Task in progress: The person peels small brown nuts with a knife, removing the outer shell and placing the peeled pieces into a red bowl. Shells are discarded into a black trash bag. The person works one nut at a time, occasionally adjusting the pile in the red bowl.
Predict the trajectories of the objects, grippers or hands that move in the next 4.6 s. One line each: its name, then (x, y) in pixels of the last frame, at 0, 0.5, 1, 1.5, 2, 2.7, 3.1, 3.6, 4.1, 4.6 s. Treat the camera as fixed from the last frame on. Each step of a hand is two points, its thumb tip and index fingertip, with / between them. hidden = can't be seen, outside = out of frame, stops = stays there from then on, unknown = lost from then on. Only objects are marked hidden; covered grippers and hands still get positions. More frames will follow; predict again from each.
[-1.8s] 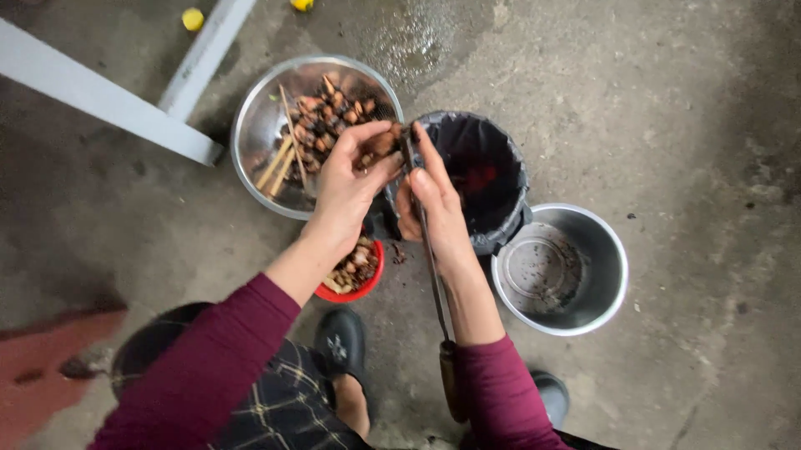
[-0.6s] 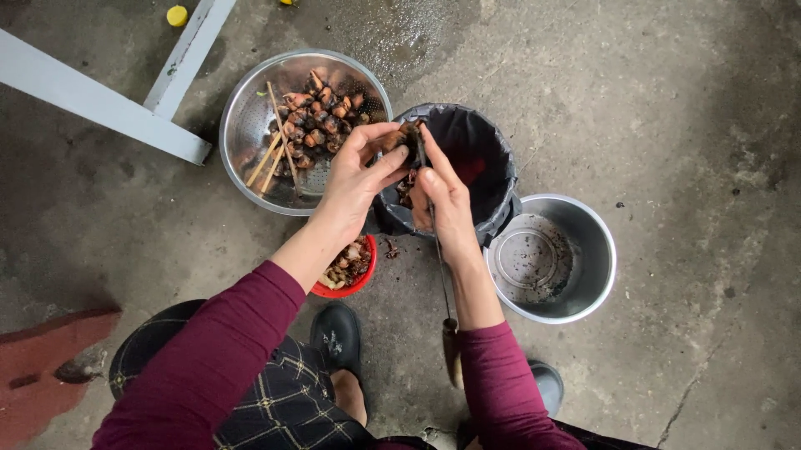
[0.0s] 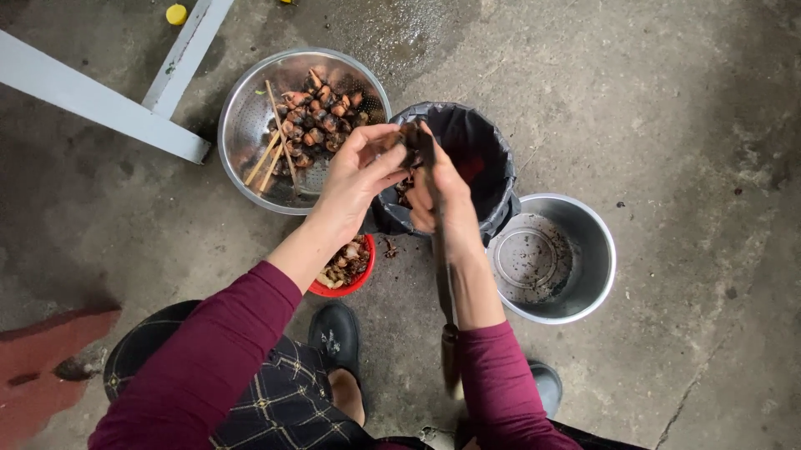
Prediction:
knobbly brown nut-like piece: (405, 143) (398, 143) (393, 145) (389, 148) (385, 148) (387, 157) (388, 149) (379, 139) stops
left hand: (404, 147)/(397, 128) (402, 152)/(391, 132) (396, 148)/(396, 130) (389, 146)/(385, 130) (378, 132)/(383, 132) (381, 138)/(386, 147) (381, 134)/(393, 130) (391, 135)/(388, 106) stops
right hand: (437, 158)/(414, 125) (422, 166)/(422, 126) (434, 166)/(418, 125) (434, 170)/(399, 143) (426, 177)/(399, 138) (449, 170)/(425, 209) (463, 165)/(436, 207) (419, 177)/(393, 148) (415, 182)/(391, 152) (415, 180)/(389, 154)

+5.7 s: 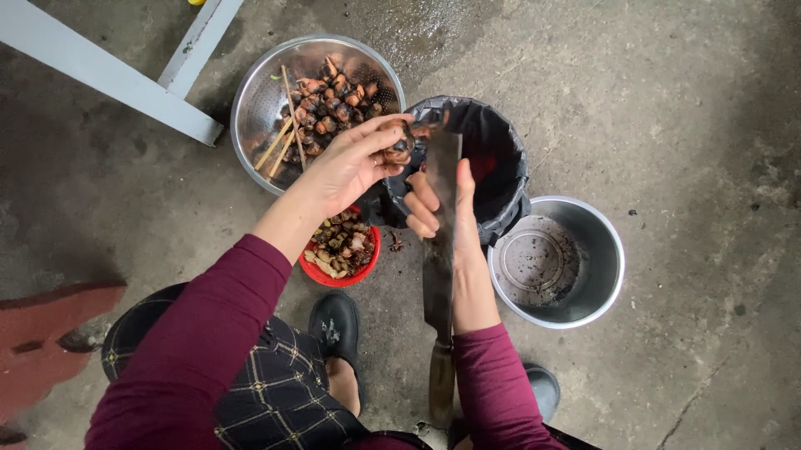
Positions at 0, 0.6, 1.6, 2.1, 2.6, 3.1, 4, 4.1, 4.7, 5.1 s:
long knife with wooden handle: (438, 278) (437, 273) (439, 275) (439, 266) (434, 262) (439, 267) (442, 270) (441, 265) stops
left hand: (400, 131)/(409, 121) (401, 129)/(410, 115) (406, 136)/(384, 122) (403, 138)/(383, 121) (409, 139)/(390, 122) (397, 127)/(385, 111) (391, 125)/(407, 122) (395, 126)/(408, 118) (403, 139)/(410, 124) (406, 152)/(403, 121)
right hand: (472, 156)/(438, 196) (458, 161)/(422, 195) (445, 156)/(420, 135) (424, 171)/(421, 126) (409, 173)/(421, 131) (460, 152)/(422, 199) (474, 157)/(437, 199) (452, 155)/(434, 117) (453, 167)/(428, 144) (416, 170)/(419, 130)

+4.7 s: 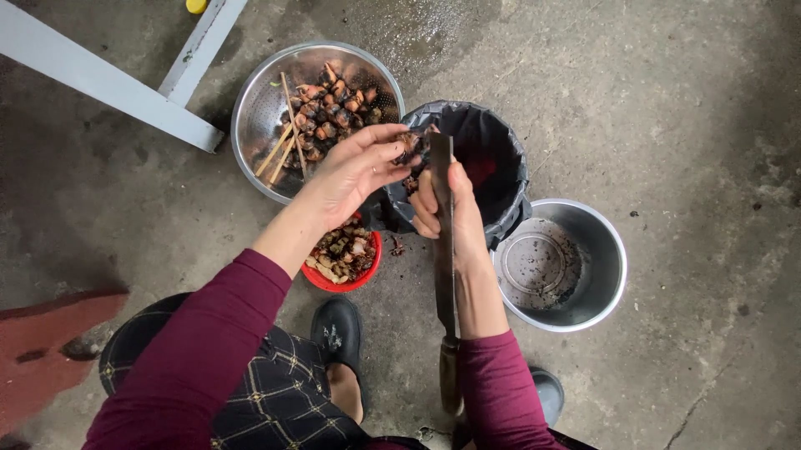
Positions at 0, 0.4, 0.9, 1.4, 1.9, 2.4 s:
knobbly brown nut-like piece: (407, 146) (390, 141) (386, 143) (393, 148) (385, 148) (392, 150)
left hand: (401, 145)/(408, 130) (405, 157)/(401, 126) (406, 155)/(401, 123) (398, 145)/(404, 128) (396, 136)/(388, 129) (401, 129)/(397, 134)
right hand: (452, 171)/(427, 148) (415, 175)/(417, 135) (418, 173)/(418, 131) (435, 168)/(430, 135) (411, 179)/(405, 137) (428, 175)/(419, 134)

